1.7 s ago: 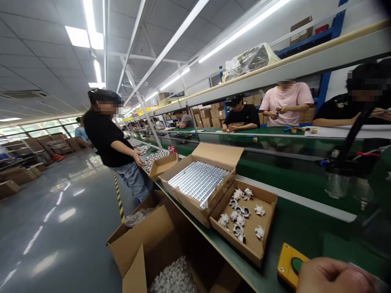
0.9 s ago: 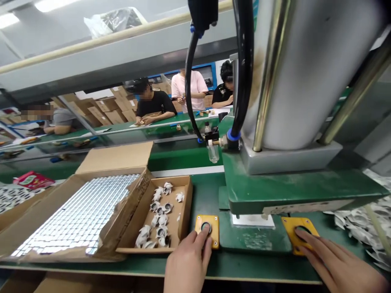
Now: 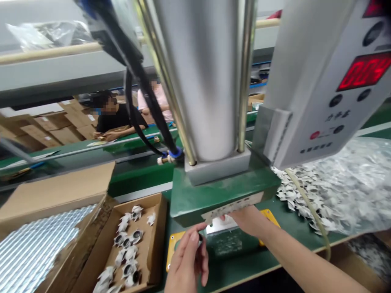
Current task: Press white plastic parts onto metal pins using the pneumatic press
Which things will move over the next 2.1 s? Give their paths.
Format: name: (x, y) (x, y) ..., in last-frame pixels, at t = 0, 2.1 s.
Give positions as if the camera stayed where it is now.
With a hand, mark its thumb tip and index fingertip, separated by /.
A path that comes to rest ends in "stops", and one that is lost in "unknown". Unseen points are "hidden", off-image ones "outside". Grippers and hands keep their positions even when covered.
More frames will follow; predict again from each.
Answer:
left hand: (199, 230)/(205, 225) (185, 230)/(190, 229)

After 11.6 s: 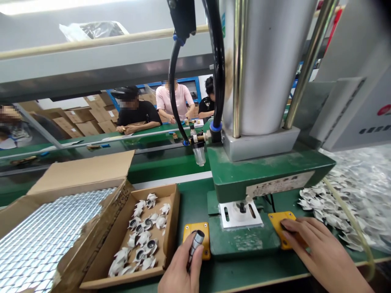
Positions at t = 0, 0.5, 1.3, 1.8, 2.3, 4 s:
stack of metal sleeves: (195, 246) (230, 244) (243, 237) (246, 231) (212, 250) (195, 245)
white plastic impeller: (239, 209) (244, 201) hidden hidden hidden hidden
white plastic impeller: hidden hidden hidden (298, 198) (244, 205) (239, 208)
left hand: (195, 247)/(195, 236) (231, 246)/(233, 234) (241, 203)/(243, 209) (242, 197)/(248, 206) (207, 222)/(217, 221) (196, 243)/(195, 233)
right hand: (287, 239)/(284, 227) (242, 200)/(241, 199) (299, 191)/(306, 193) (285, 194)/(282, 187) (253, 205)/(233, 207) (290, 234)/(283, 225)

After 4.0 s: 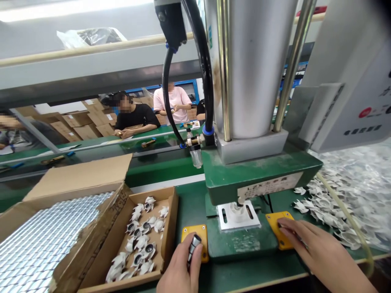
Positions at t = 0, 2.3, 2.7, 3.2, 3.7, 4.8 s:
stack of metal sleeves: (194, 248) hidden (213, 273) (204, 284) (238, 233) (221, 243)
white plastic impeller: (237, 209) (245, 200) (238, 207) hidden hidden hidden
white plastic impeller: hidden hidden hidden hidden (300, 207) (258, 210)
right hand: (287, 234)/(280, 225) (233, 200)/(240, 215) (224, 216)/(222, 210) (151, 227)/(158, 213) (308, 214)/(297, 207) (264, 215)/(253, 205)

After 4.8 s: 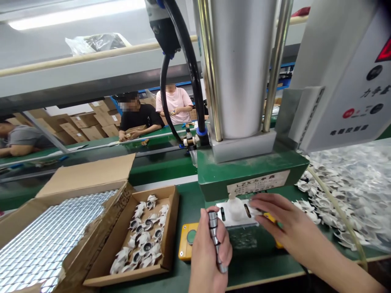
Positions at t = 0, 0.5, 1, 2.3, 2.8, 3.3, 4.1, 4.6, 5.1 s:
stack of metal sleeves: (217, 240) (205, 253) (193, 239) (215, 248) (222, 231) (241, 217) (214, 248) (214, 251) (209, 256)
white plastic impeller: (254, 209) (237, 210) (234, 210) (235, 198) hidden hidden hidden hidden hidden
white plastic impeller: hidden hidden hidden hidden hidden (297, 203) (235, 209) stops
left hand: (206, 211)/(220, 211) (194, 222)/(206, 222) (198, 230)/(199, 227) (217, 232)/(218, 226) (224, 208)/(222, 203) (236, 193)/(241, 201) (204, 216)/(213, 215) (206, 219)/(215, 219) (203, 224)/(211, 225)
right hand: (260, 214)/(250, 204) (236, 210)/(228, 206) (246, 232)/(237, 207) (230, 196)/(230, 199) (302, 215)/(295, 213) (303, 212)/(300, 205) (237, 199)/(237, 206) stops

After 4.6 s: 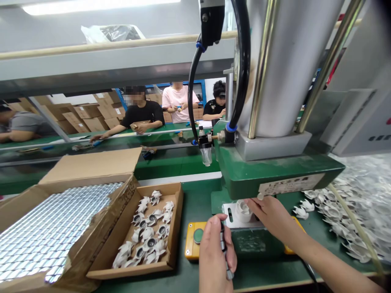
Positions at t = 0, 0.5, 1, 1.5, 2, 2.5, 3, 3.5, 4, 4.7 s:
stack of metal sleeves: (225, 250) (219, 254) (217, 256) (216, 259) (214, 261) (227, 254) (246, 219) (250, 220) (221, 239) hidden
white plastic impeller: (243, 209) (243, 208) (244, 208) (244, 208) (244, 208) (245, 203) (303, 207) hidden hidden hidden
white plastic impeller: hidden hidden hidden hidden hidden hidden hidden (326, 199) (251, 204) (244, 208)
left hand: (217, 217)/(225, 217) (213, 222)/(220, 223) (210, 230)/(214, 231) (203, 247)/(201, 234) (216, 228)/(218, 222) (224, 227)/(232, 227) (243, 196)/(247, 198) (246, 193)/(248, 205) (214, 215)/(221, 218) (211, 230)/(210, 230)
right hand: (248, 199)/(246, 208) (246, 198)/(247, 208) (262, 205)/(259, 202) (298, 241)/(289, 226) (287, 219)/(277, 205) (240, 192)/(239, 197) (319, 211)/(308, 205) (343, 208)/(332, 211) (257, 209)/(247, 203) (259, 212)/(243, 206)

